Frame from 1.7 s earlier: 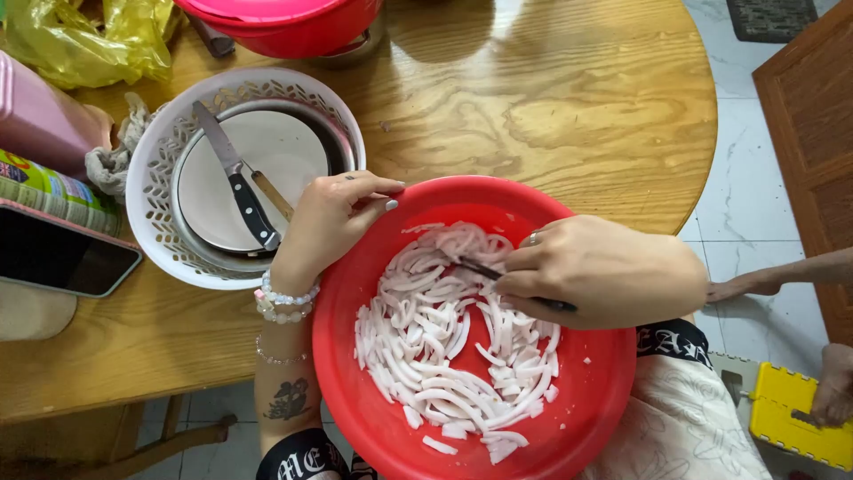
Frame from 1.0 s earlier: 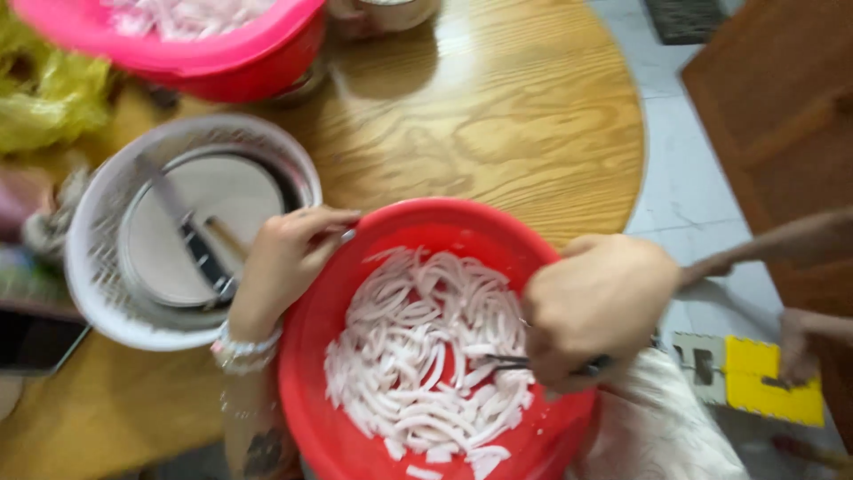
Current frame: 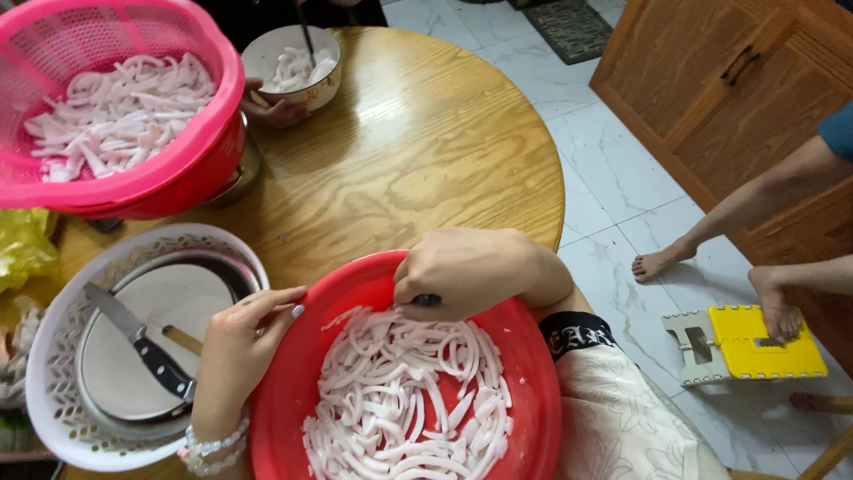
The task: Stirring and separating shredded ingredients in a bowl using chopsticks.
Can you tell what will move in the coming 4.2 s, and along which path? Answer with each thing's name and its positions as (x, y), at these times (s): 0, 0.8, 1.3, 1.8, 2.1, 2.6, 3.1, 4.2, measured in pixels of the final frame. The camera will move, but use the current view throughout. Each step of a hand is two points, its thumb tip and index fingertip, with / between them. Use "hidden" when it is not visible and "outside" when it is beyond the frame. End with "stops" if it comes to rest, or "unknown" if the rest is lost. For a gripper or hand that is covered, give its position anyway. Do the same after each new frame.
pair of black chopsticks: (425, 301) (407, 404) (375, 355) (391, 313) (364, 368) (393, 392) (381, 409) (387, 417)
pile of white shredded strips: (407, 397) (379, 415) (381, 415) (384, 412) (373, 421) (371, 421) (363, 410) (365, 435)
right hand: (398, 308)/(434, 305) (425, 421)/(402, 442) (390, 375)/(377, 368) (383, 335)/(367, 329) (380, 393)/(373, 393) (413, 420)/(396, 424) (437, 433)/(421, 435) (475, 453)/(516, 433)

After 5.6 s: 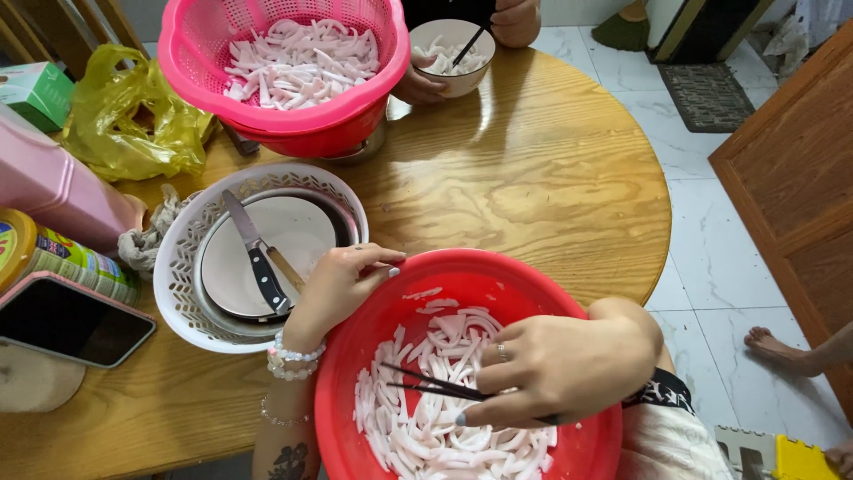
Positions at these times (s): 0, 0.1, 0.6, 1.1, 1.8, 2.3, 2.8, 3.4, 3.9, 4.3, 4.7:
pair of black chopsticks: (467, 395) (458, 406) (437, 411) (423, 408) (573, 395) (481, 401) outside (594, 441) (580, 435) (603, 457) outside
pile of white shredded strips: (450, 403) (449, 406) (475, 407) (465, 419) (460, 403) (440, 402) (446, 402) (458, 396) (451, 400) (447, 403) (449, 407)
right hand: (496, 427)/(464, 416) (488, 445)/(459, 433) (424, 432)/(431, 417) (424, 436)/(432, 422) (562, 418)/(565, 422) (478, 416)/(468, 401) outside (622, 435)/(603, 448) (604, 424)/(584, 432) (644, 471)/(611, 462) outside

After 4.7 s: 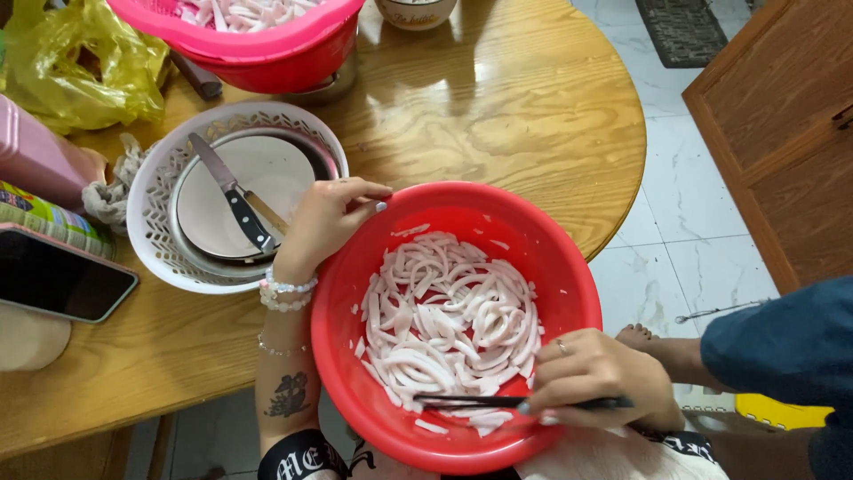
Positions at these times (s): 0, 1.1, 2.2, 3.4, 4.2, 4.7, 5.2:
pair of black chopsticks: (520, 403) (586, 323) (515, 379) (585, 347) (543, 336) (559, 343) (584, 317)
red plastic mixing bowl: (456, 327) (453, 327) (460, 323) (460, 324) (459, 323) (457, 317) (452, 310)
pile of white shredded strips: (448, 327) (448, 330) (451, 331) (456, 327) (452, 326) (466, 323) (487, 310)
right hand: (542, 416)/(525, 412) (650, 327)/(612, 326) (538, 391)/(519, 386) (599, 350)/(595, 355) (553, 351)/(542, 347) (567, 342)/(562, 348) (597, 319)/(587, 330)

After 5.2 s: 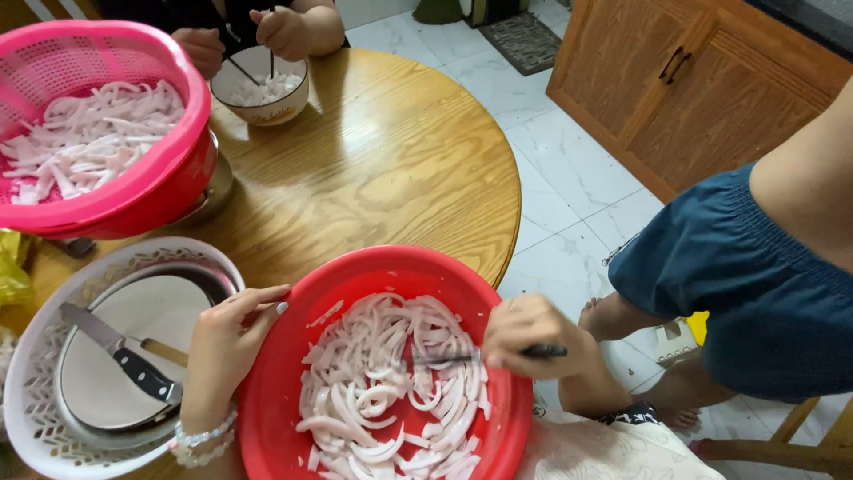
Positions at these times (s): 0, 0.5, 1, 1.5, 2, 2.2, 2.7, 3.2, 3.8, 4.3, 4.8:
pair of black chopsticks: (482, 356) (487, 388) (475, 370) (435, 364) (427, 325) (427, 369) (435, 452) (418, 324) (453, 432) (469, 332) (454, 400)
pile of white shredded strips: (393, 387) (381, 393) (373, 406) (375, 407) (377, 408) (377, 413) (366, 419) (373, 406) (364, 397) stops
right hand: (490, 356)/(493, 364) (506, 388)/(497, 392) (501, 362)/(494, 365) (443, 374)/(435, 373) (432, 337)/(428, 337) (433, 381)/(421, 384) (455, 466)/(436, 470) (429, 343)/(417, 336) (476, 457)/(455, 448) (481, 335)/(471, 335) (458, 409)/(452, 415)

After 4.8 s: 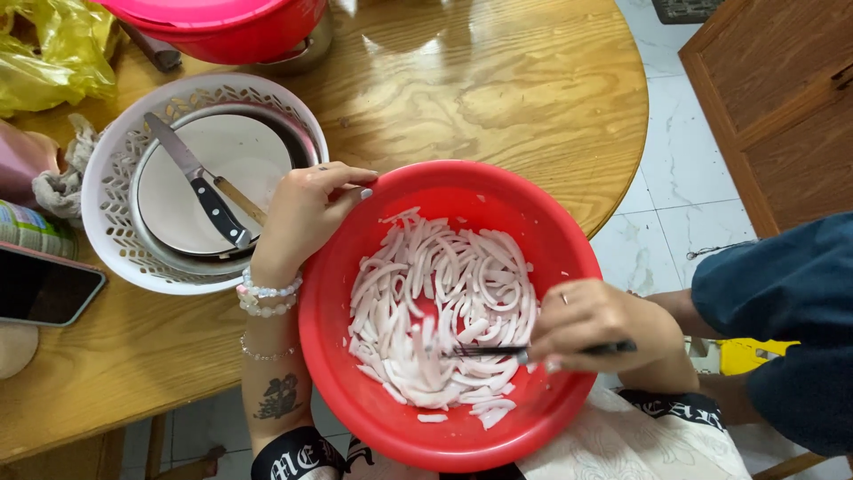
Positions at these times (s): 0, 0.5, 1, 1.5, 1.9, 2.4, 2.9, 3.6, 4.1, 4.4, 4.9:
pair of black chopsticks: (533, 351) (574, 290) (568, 342) (535, 349) (572, 276) (596, 368) (516, 274) (605, 335) (485, 298) (511, 259) (522, 382)
right hand: (537, 361)/(524, 363) (595, 303)/(580, 298) (574, 357)/(562, 351) (548, 360)/(533, 361) (585, 288)/(576, 286) (613, 383)/(586, 387) (517, 285)/(509, 280) (615, 347)/(601, 339) (489, 315)/(480, 307) (510, 274)/(501, 267) (547, 405)/(516, 392)

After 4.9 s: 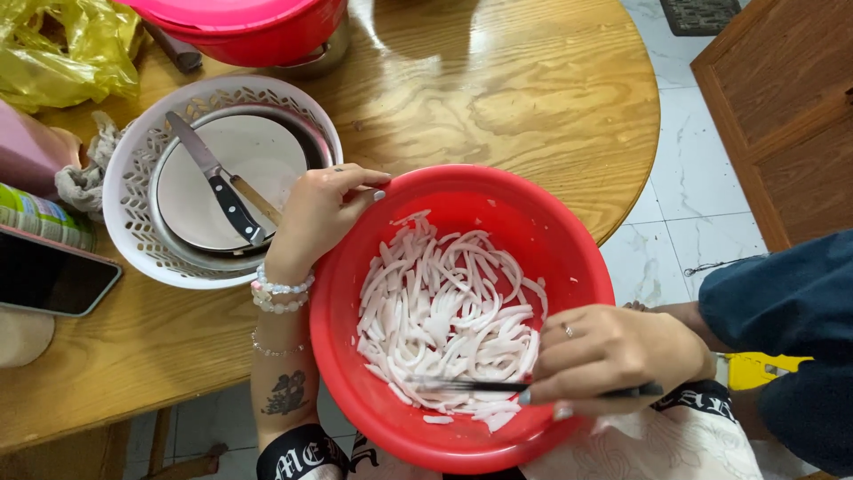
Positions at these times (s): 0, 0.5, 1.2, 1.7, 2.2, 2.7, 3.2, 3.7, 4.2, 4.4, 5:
pair of black chopsticks: (533, 387) (509, 304) (552, 314) (556, 260) (571, 397) (557, 304) (610, 282) (625, 370) (569, 293) (583, 269) (598, 366)
pile of white shredded strips: (448, 320) (451, 322) (454, 316) (455, 318) (458, 319) (456, 320) (461, 319) (467, 318) (460, 317) stops
right hand: (558, 410)/(526, 397) (509, 324)/(495, 307) (559, 329)/(541, 321) (557, 270)/(548, 269) (594, 411)/(574, 416) (567, 307)/(558, 312) (631, 285)/(617, 291) (669, 377)/(641, 376) (588, 287)/(576, 301) (602, 272)/(587, 279) (618, 370)/(605, 383)

